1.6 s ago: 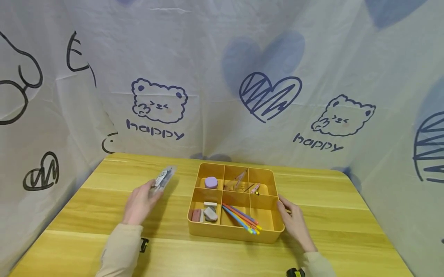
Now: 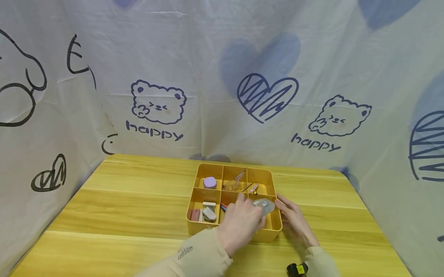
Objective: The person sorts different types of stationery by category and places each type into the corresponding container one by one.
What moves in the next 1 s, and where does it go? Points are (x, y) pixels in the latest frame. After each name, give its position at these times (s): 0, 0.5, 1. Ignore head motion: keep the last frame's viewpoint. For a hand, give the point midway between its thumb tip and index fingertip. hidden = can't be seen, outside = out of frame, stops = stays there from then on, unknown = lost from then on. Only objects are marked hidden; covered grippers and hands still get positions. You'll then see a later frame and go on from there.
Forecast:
left hand: (256, 211) (269, 222) (276, 226)

